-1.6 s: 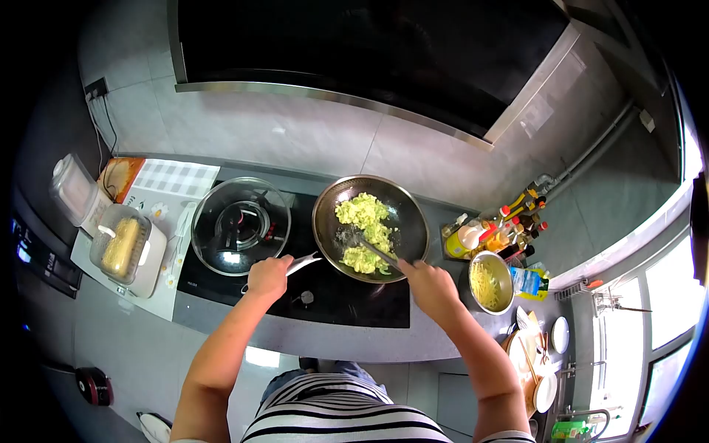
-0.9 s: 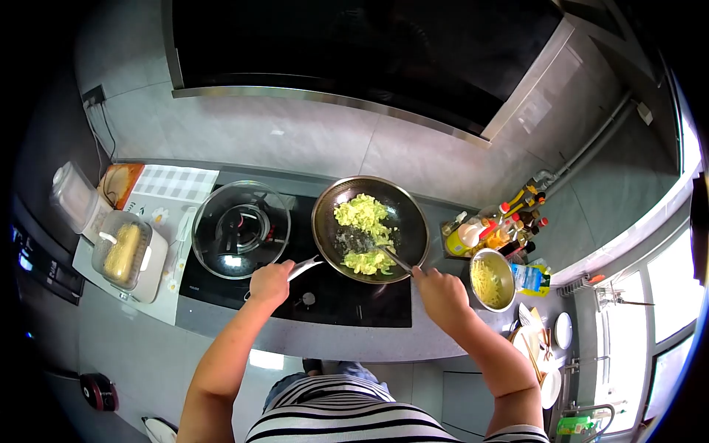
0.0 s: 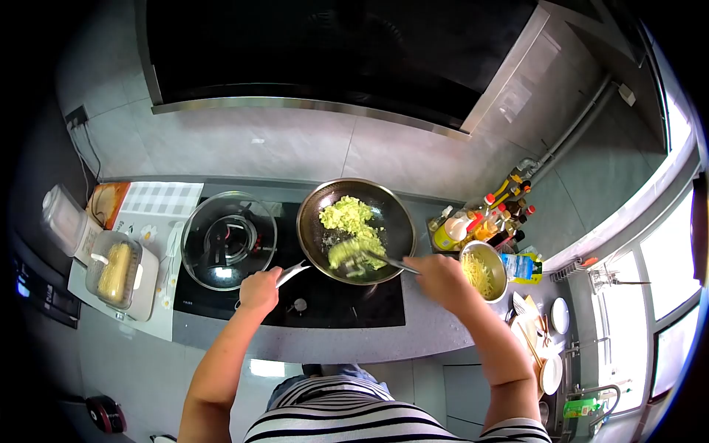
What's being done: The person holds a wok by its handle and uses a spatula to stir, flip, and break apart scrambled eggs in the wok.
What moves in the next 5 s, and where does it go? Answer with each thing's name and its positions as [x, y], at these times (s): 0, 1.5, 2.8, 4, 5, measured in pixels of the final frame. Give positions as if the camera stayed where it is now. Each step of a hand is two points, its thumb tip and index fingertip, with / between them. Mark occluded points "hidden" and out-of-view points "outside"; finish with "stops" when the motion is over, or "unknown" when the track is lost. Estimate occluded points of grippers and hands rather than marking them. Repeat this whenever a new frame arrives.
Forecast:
metal spatula: [379, 258] [380, 214] [371, 249] [398, 221] [368, 245]
scrambled eggs with greens: [352, 233] [346, 235] [361, 236] [350, 228] [331, 232]
right hand: [424, 277]/[408, 260] [408, 228]/[414, 225] [433, 267]/[413, 253] [435, 243]/[428, 234] [395, 256]/[397, 263]

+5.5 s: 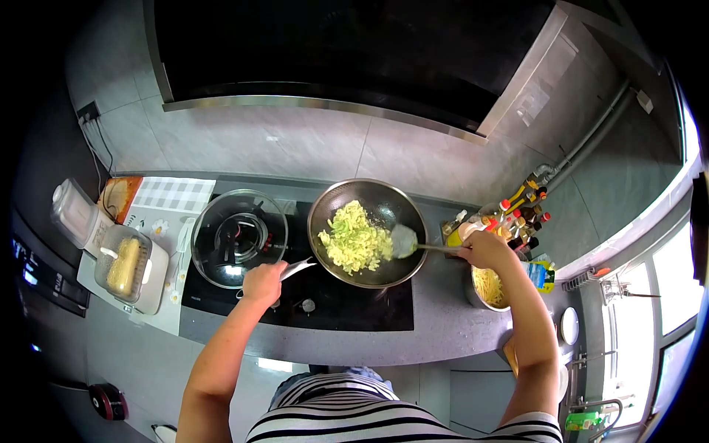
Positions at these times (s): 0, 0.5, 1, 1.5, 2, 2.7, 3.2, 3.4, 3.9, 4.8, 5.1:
metal spatula: [424, 246] [400, 239] [409, 231] [381, 226] [383, 248] [373, 256] [413, 276] [384, 244] [397, 235] [405, 227] [407, 237]
scrambled eggs with greens: [354, 239] [359, 225] [358, 223] [355, 241] [368, 249] [363, 244] [365, 245] [361, 239] [354, 229] stops
right hand: [459, 254]/[464, 253] [427, 253]/[431, 260] [438, 249]/[441, 247] [408, 241]/[400, 229] [433, 271]/[414, 254] [418, 287]/[406, 268] [453, 286]/[435, 269] [430, 271]/[415, 254] [440, 259]/[424, 244] [440, 249]/[431, 236] [432, 248]/[438, 247]

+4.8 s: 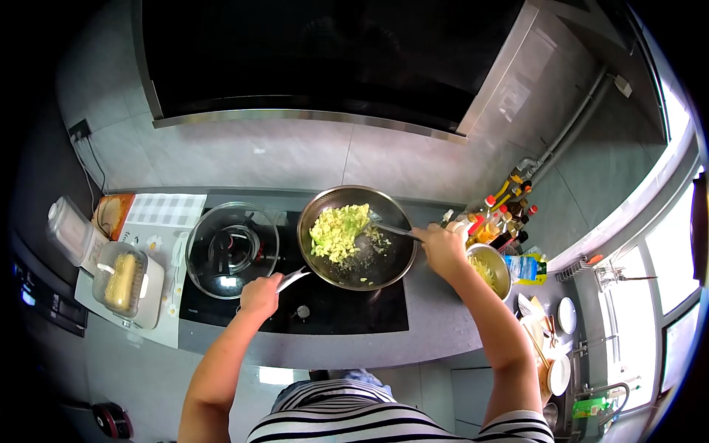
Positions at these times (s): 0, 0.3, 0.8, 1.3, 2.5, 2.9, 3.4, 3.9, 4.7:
metal spatula: [391, 228] [394, 239] [402, 226] [365, 235] [398, 254] [402, 248] [404, 252] [401, 252] [399, 241]
scrambled eggs with greens: [340, 231] [341, 232] [343, 240] [346, 254] [355, 248] stops
left hand: [274, 294]/[279, 279] [274, 295]/[279, 280] [273, 294]/[280, 279] [273, 293]/[278, 279] [284, 295]/[280, 275] [285, 298]/[281, 291] [285, 303]/[284, 295] stops
right hand: [427, 247]/[417, 235] [420, 247]/[426, 246] [430, 239]/[434, 239] [407, 241]/[391, 231] [420, 284]/[419, 267] [421, 284]/[421, 268] [422, 284]/[422, 268] [420, 280]/[419, 265] [419, 269]/[418, 252]

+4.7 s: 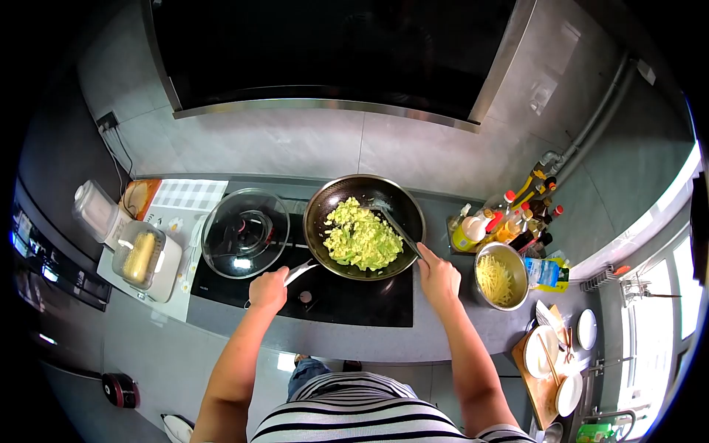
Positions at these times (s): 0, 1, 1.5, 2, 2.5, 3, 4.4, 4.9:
metal spatula: [401, 231] [384, 242] [378, 235] [385, 219] [387, 219] [394, 250] [371, 209] [397, 253]
scrambled eggs with greens: [362, 237] [357, 233] [355, 229] [347, 223] [344, 219] [341, 232] [348, 233] [366, 238]
right hand: [420, 262]/[421, 244] [425, 272]/[418, 256] [413, 261]/[405, 246] [419, 233]/[418, 227] [409, 230]/[415, 233] [427, 243]/[437, 252] [397, 215]/[395, 206] [453, 259]/[432, 246]

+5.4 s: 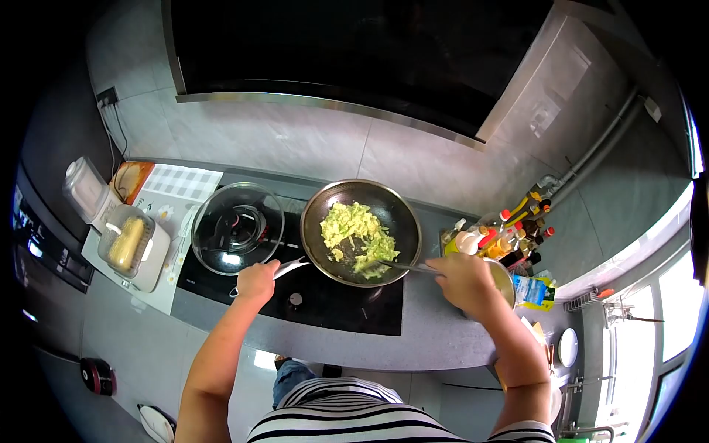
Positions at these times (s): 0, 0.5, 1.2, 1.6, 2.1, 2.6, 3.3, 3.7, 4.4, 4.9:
metal spatula: [399, 266] [397, 235] [395, 225] [380, 252] [403, 255] [421, 236] [368, 211] [385, 241] [367, 255] [373, 235]
scrambled eggs with greens: [358, 236] [350, 229] [340, 225] [337, 234] [356, 229] [349, 231] [344, 236] [361, 249] [347, 233] [333, 224]
left hand: [271, 281]/[271, 271] [271, 281]/[272, 271] [271, 281]/[272, 271] [271, 280]/[273, 270] [271, 281]/[272, 271] [272, 281]/[273, 272] [269, 277]/[272, 269] [271, 279]/[272, 268] [266, 287]/[269, 259] [261, 282]/[269, 256]
right hand: [439, 273]/[427, 259] [441, 246]/[429, 235] [424, 241]/[430, 238] [410, 255]/[417, 264] [431, 256]/[446, 256] [440, 241]/[455, 240] [399, 231]/[404, 227] [445, 255]/[425, 242] [412, 288]/[398, 266] [418, 264]/[406, 248]

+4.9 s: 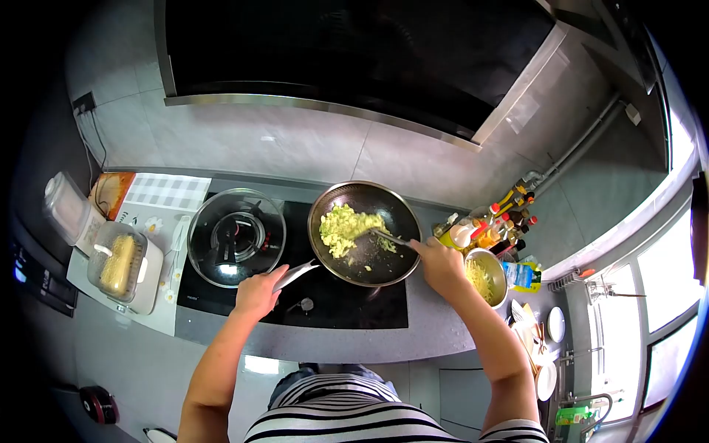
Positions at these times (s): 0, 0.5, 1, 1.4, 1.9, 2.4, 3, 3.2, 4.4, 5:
metal spatula: [389, 237] [394, 237] [403, 229] [378, 219] [395, 260] [389, 253] [405, 256] [400, 248] stops
scrambled eggs with greens: [349, 229] [348, 224] [349, 235] [347, 241] [360, 248] [355, 235] stops
right hand: [433, 261]/[421, 247] [418, 252]/[422, 251] [434, 239]/[439, 239] [412, 227]/[403, 215] [443, 271]/[426, 256] [429, 278]/[416, 261] [422, 288]/[424, 271] [417, 288]/[420, 273] stops

